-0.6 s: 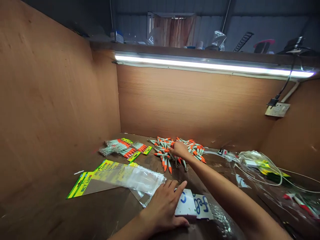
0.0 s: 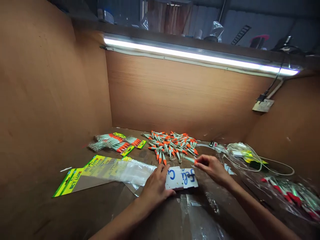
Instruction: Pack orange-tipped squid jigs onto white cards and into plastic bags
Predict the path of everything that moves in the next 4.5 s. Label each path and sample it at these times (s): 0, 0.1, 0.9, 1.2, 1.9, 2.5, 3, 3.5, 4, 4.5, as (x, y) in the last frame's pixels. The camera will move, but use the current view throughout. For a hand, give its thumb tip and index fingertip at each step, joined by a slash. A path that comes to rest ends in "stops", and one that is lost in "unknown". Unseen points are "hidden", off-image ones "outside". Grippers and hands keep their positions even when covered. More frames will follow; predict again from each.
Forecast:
white card sleeve with blue lettering: (181, 178) (180, 179) (182, 180) (182, 180) (179, 180) (181, 181) (185, 185) (184, 183) (181, 187) (186, 190)
orange-tipped squid jig: (190, 160) (195, 175) (186, 186) (186, 186) (189, 189) (186, 189) (190, 195) (191, 194) (192, 198) (191, 199)
orange-tipped squid jig: hidden hidden hidden (186, 145) (189, 184) (186, 185) (190, 190) (190, 189) (191, 192) (191, 195)
orange-tipped squid jig: hidden hidden hidden hidden hidden hidden (178, 144) (199, 176) (195, 182) (191, 189)
left hand: (173, 193)/(172, 166) (173, 193)/(173, 166) (174, 195)/(175, 168) (174, 196)/(175, 168) (176, 195)/(177, 169) (175, 198)/(174, 169) (178, 204)/(178, 172) (179, 201)/(178, 172) (180, 204)/(179, 174) (179, 207)/(179, 176)
right hand: (194, 162)/(194, 163) (201, 177)/(199, 177) (186, 151)/(187, 153) (184, 145)/(184, 149) (189, 183)/(190, 186) (163, 139)/(167, 142) (176, 146)/(183, 149) (206, 174)/(205, 173) (192, 187)/(190, 189) (172, 149)/(169, 152)

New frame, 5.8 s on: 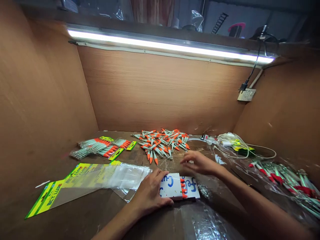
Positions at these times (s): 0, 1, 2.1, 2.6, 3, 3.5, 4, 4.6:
white card sleeve with blue lettering: (178, 187) (178, 187) (182, 191) (190, 199) (178, 223) (179, 236) (190, 189) (195, 180)
clear plastic bag with yellow header: (70, 195) (70, 195) (70, 195) (70, 195) (70, 192) (77, 188) (146, 197) (159, 196)
orange-tipped squid jig: (184, 196) (184, 197) (191, 202) (190, 209) (188, 215) (188, 194) (187, 178) (193, 172)
orange-tipped squid jig: (184, 191) (184, 192) (191, 196) (187, 208) (183, 220) (186, 199) (189, 183) (193, 176)
orange-tipped squid jig: (183, 186) (183, 187) (190, 191) (185, 207) (179, 225) (177, 230) (189, 188) (194, 180)
orange-tipped squid jig: (182, 181) (182, 181) (189, 186) (182, 206) (175, 230) (173, 232) (190, 194) (195, 185)
orange-tipped squid jig: hidden (190, 164) (188, 181) (181, 205) (171, 235) (168, 237) (190, 200) (195, 190)
left hand: (171, 204)/(170, 173) (172, 204)/(171, 174) (179, 208)/(178, 176) (127, 170)/(128, 167) (104, 176)/(104, 166) (104, 165)/(100, 166) (162, 181)/(162, 173) (175, 183)/(176, 172)
right hand: (182, 163)/(179, 164) (198, 171)/(194, 170) (191, 182)/(183, 171) (203, 196)/(187, 185) (190, 222)/(175, 196) (173, 218)/(153, 219) (207, 200)/(192, 178) (211, 189)/(199, 169)

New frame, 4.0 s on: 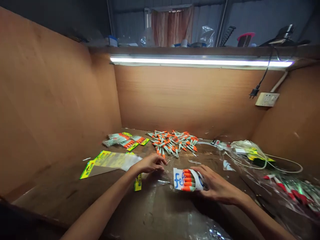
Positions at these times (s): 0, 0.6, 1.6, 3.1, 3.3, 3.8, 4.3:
white card sleeve with blue lettering: (188, 180) (196, 176) (193, 187) (194, 186) (195, 185) (190, 186) (187, 185)
clear plastic bag with yellow header: (153, 181) (163, 183) (167, 185) (159, 181) (159, 180) (161, 178) (168, 185)
orange-tipped squid jig: (187, 171) (194, 169) (190, 178) (187, 177) stops
orange-tipped squid jig: (187, 175) (194, 172) (190, 182) (187, 180) stops
orange-tipped squid jig: (187, 179) (195, 176) (191, 186) (186, 184) stops
orange-tipped squid jig: (187, 184) (195, 180) (190, 191) (186, 188) (188, 187) (182, 188) (185, 188)
orange-tipped squid jig: (186, 189) (194, 185) (190, 195) (184, 192) (186, 192) (181, 192) (184, 192)
left hand: (165, 170)/(167, 165) (176, 175)/(180, 166) (177, 181)/(179, 170) (179, 178)/(178, 178) (179, 179)/(179, 179) (185, 177)/(184, 179) (172, 184)/(174, 173)
right hand: (202, 192)/(191, 172) (210, 186)/(201, 167) (205, 197)/(195, 174) (199, 199)/(194, 175) (200, 198)/(195, 174) (196, 200)/(187, 175) (196, 198)/(187, 178)

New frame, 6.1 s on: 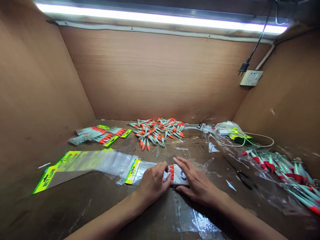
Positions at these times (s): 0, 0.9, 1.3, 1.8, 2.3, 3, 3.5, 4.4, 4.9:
white card sleeve with blue lettering: (177, 175) (175, 174) (177, 175) (181, 178) (187, 175) (142, 134) (127, 127) (156, 144) (154, 145)
clear plastic bag with yellow header: (149, 173) (161, 175) (161, 175) (164, 177) (160, 175) (144, 154) (130, 142) (153, 167) (153, 166)
left hand: (169, 174)/(167, 174) (161, 176)/(162, 166) (170, 194)/(172, 163) (175, 198)/(177, 163) (188, 195)/(189, 163) (147, 139)/(151, 130) (140, 135)/(132, 116) (168, 161)/(150, 125) (170, 170)/(147, 130)
right hand: (181, 187)/(175, 160) (183, 189)/(182, 177) (188, 190)/(181, 174) (190, 194)/(178, 163) (184, 190)/(184, 153) (192, 170)/(196, 145) (190, 171)/(191, 147) (165, 158)/(170, 125) (149, 158)/(159, 121)

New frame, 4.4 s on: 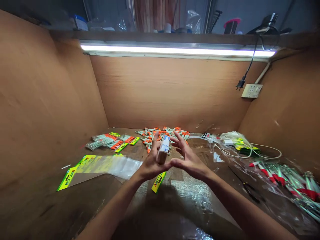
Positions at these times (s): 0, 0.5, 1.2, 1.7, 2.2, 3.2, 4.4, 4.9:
white card sleeve with blue lettering: (163, 149) (163, 150) (171, 143) (177, 138) (190, 156) (203, 158) stops
clear plastic bag with yellow header: (161, 170) (160, 170) (164, 161) (165, 161) (165, 168) (172, 175) (175, 176) (173, 178)
left hand: (174, 165)/(159, 133) (175, 174)/(155, 137) (173, 176)/(161, 142) (169, 167)/(168, 150) (168, 165)/(169, 155) (175, 167)/(172, 166) (177, 169)/(175, 166) (176, 168)/(176, 168)
right hand: (171, 162)/(176, 134) (158, 161)/(166, 130) (167, 149)/(175, 124) (175, 136)/(183, 120) (184, 158)/(185, 148) (175, 170)/(175, 173) (177, 172)/(176, 168) (176, 171)/(174, 171)

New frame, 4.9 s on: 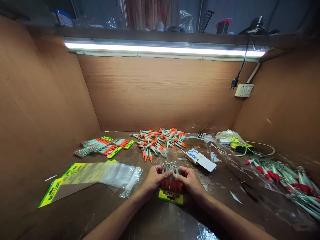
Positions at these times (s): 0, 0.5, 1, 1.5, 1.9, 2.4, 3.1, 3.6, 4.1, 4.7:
clear plastic bag with yellow header: (171, 183) (172, 183) (170, 183) (173, 191) (171, 189) (171, 188) (169, 192) (168, 191) (170, 191) (169, 201)
orange-tipped squid jig: hidden hidden hidden (182, 188) (180, 186) (179, 186) (178, 188) (176, 190) (179, 188) (178, 196)
left hand: (173, 172)/(173, 172) (176, 178)/(173, 174) (173, 172)/(171, 172) (176, 179)/(172, 181) (175, 177)/(171, 177) (177, 179)/(174, 180) (175, 181)/(172, 183) (177, 180)/(173, 179) (177, 188)/(175, 187) (169, 168)/(172, 171)
right hand: (174, 176)/(172, 176) (177, 179)/(173, 174) (175, 175)/(173, 173) (182, 163)/(178, 162) (183, 160)/(179, 160) (184, 160)/(179, 160) (184, 159)/(178, 160) (179, 169)/(178, 165) (181, 167)/(180, 159) (181, 166)/(179, 157)

